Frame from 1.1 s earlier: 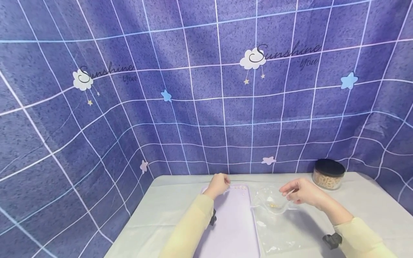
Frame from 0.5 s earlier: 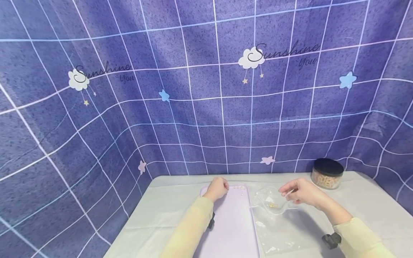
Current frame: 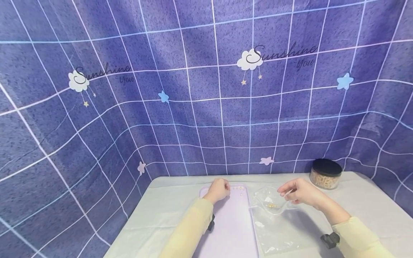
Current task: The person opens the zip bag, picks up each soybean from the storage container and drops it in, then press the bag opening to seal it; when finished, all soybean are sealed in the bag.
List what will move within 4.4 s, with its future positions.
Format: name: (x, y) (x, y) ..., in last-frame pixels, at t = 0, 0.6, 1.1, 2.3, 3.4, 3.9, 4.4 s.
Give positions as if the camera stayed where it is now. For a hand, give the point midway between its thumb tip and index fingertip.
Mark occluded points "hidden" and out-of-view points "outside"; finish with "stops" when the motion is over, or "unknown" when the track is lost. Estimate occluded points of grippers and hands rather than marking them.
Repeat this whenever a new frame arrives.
soybean: (229, 190) (271, 193) hidden hidden hidden hidden hidden
soybean: hidden hidden hidden (229, 189) (271, 192) hidden hidden
left hand: (224, 191) (266, 194) (248, 181) (225, 188) (267, 191) (235, 176) (224, 187)

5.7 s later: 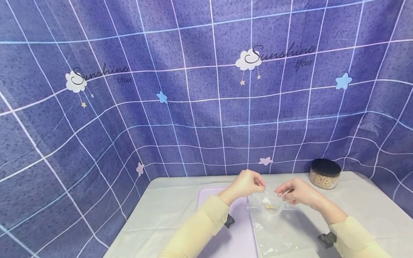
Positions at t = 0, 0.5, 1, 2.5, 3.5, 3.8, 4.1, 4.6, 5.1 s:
soybean: hidden hidden hidden hidden hidden hidden (234, 190) (234, 190) (260, 185)
left hand: (259, 188) (263, 185) (236, 183) (245, 185) (237, 174) (229, 184) (229, 188) (228, 190) (255, 184)

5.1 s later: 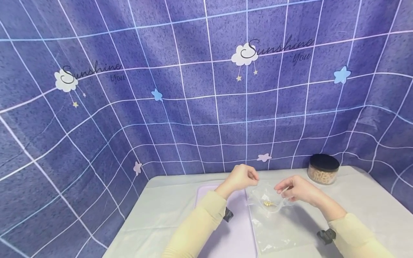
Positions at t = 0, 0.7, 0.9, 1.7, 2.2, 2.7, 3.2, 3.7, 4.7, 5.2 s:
soybean: hidden hidden hidden (236, 186) (245, 182) (271, 192) hidden hidden hidden hidden
soybean: hidden hidden hidden hidden hidden hidden hidden (239, 186) (252, 181) (268, 192)
left hand: (253, 182) (247, 173) (236, 176) (231, 186) (241, 181) (266, 192) (252, 177) (234, 182) (247, 180) (264, 190)

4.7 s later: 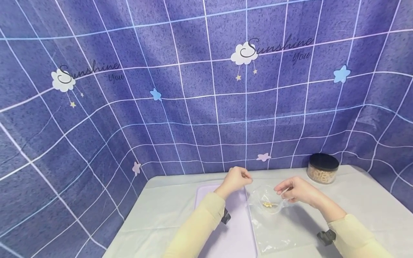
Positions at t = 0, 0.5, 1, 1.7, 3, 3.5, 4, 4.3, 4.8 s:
soybean: (252, 181) (268, 192) hidden hidden hidden hidden hidden hidden hidden
soybean: hidden hidden hidden (242, 187) (269, 192) hidden hidden hidden hidden
left hand: (247, 180) (264, 190) (246, 174) (236, 186) (263, 190) (247, 175) (234, 183) (235, 186) (236, 188)

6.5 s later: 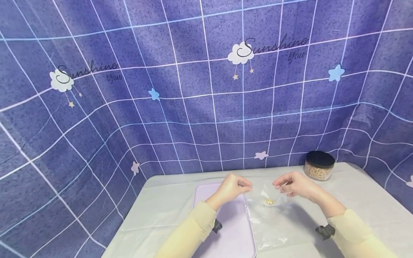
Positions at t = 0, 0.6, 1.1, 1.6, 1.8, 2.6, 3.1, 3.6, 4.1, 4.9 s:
left hand: (248, 188) (245, 176) (241, 174) (243, 173) (244, 174) (246, 178) (253, 173) (272, 177) (269, 176) (260, 180)
right hand: (274, 188) (282, 172) (285, 176) (285, 172) (286, 173) (282, 177) (280, 177) (275, 177) (277, 176) (278, 178)

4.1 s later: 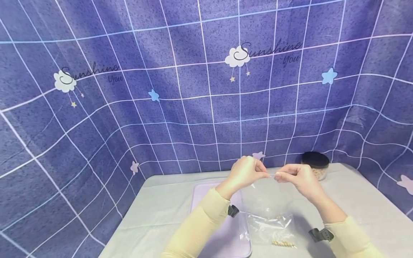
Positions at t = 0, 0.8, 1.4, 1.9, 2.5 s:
left hand: (264, 175) (255, 179) (251, 180) (247, 181) (242, 181)

